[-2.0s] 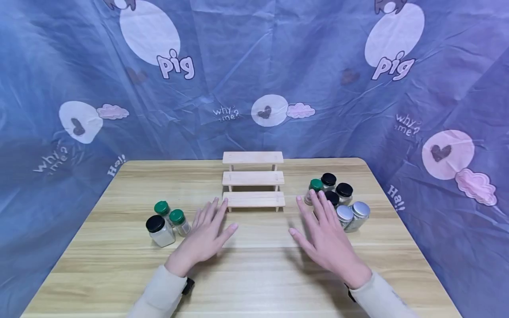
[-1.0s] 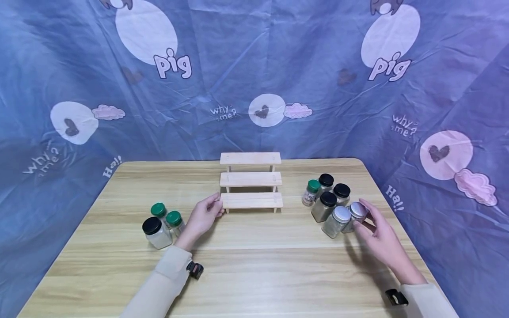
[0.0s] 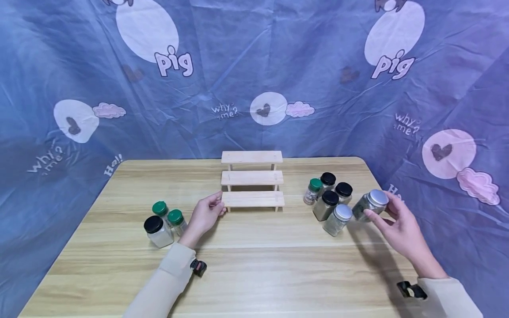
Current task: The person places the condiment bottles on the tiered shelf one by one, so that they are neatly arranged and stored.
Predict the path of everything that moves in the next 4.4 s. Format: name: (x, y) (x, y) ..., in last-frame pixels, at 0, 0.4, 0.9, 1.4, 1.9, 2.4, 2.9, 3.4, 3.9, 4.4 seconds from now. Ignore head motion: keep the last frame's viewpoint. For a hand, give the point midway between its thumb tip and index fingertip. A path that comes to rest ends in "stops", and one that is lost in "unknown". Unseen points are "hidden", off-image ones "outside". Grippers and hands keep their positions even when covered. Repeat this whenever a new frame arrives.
silver-lidded herb jar: (371, 205) (361, 180) (299, 155) (252, 145) (235, 145) stops
right hand: (379, 205) (371, 179) (304, 150) (255, 139) (237, 138) (235, 139) (263, 147) (303, 168) (349, 201) (348, 219)

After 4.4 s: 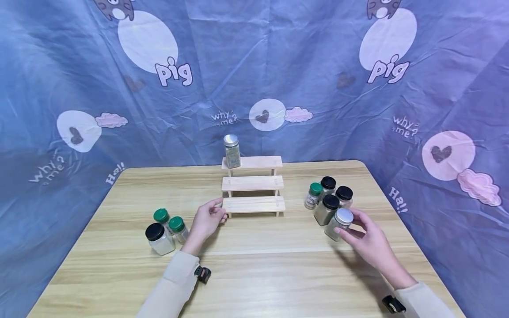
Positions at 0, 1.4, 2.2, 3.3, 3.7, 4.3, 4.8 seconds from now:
silver-lidded herb jar: (339, 224) (279, 173) (253, 151) stops
right hand: (348, 223) (285, 168) (257, 146) (301, 151) (339, 167) (349, 195) (346, 203)

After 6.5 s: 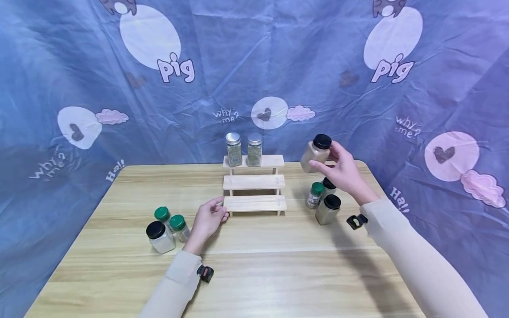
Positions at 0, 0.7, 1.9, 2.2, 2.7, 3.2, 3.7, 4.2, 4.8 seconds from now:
black-lidded jar of tan powder: (316, 153) (280, 148) stops
black-lidded jar of brown spice: (328, 209) (328, 209) (328, 209) (328, 209) (329, 212) (328, 210) (318, 213) (290, 194) (246, 171)
right hand: (320, 152) (285, 146) (322, 167) (337, 187) (333, 208) (332, 211) (322, 212) (292, 195) (247, 172)

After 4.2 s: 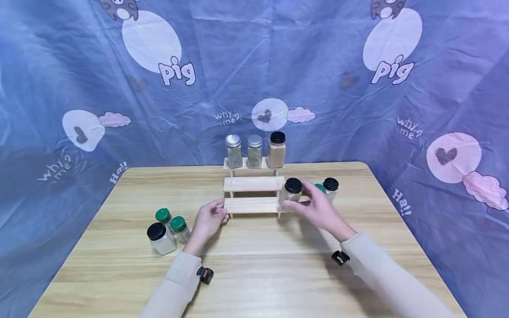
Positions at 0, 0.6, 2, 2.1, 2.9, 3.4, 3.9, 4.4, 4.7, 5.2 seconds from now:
black-lidded jar of brown spice: (289, 194) (245, 172) (233, 175) stops
black-lidded jar of pale powder: (329, 190) (329, 190) (329, 190) (329, 190) (329, 190) (329, 190) (330, 192) (331, 190) (338, 177) (316, 165)
right hand: (292, 196) (247, 173) (249, 175) (253, 175) (333, 166) (338, 189) (333, 194) (337, 191) (344, 177) (322, 165)

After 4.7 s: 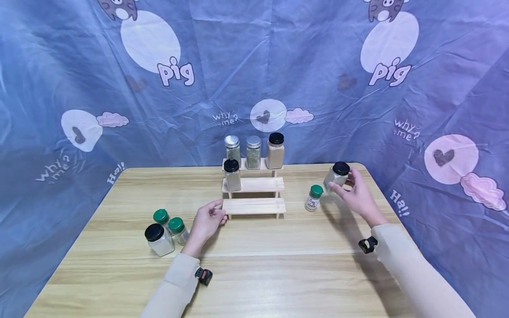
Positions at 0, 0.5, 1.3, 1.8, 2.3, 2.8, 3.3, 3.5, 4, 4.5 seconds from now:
black-lidded jar of pale powder: (336, 178) (316, 166) (259, 172) (254, 175) stops
small green-lidded labeled bottle: (313, 198) (313, 198) (313, 198) (313, 198) (313, 198) (313, 198) (313, 198) (315, 198) (315, 198) (304, 189)
right hand: (342, 177) (321, 165) (263, 173) (257, 175) (267, 171) (311, 166) (323, 187) (324, 192) (320, 196) (309, 187)

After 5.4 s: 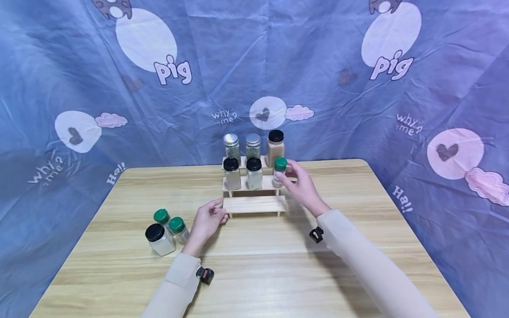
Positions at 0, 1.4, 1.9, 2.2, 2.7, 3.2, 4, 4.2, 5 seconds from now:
black-lidded jar of white powder: (160, 239) (160, 239) (160, 239) (160, 239) (160, 239) (161, 239) (161, 243) (167, 247) (245, 217)
left hand: (227, 207) (227, 207) (228, 204) (218, 200) (152, 219) (158, 239) (160, 244) (166, 248) (250, 217)
right hand: (282, 168) (287, 196) stops

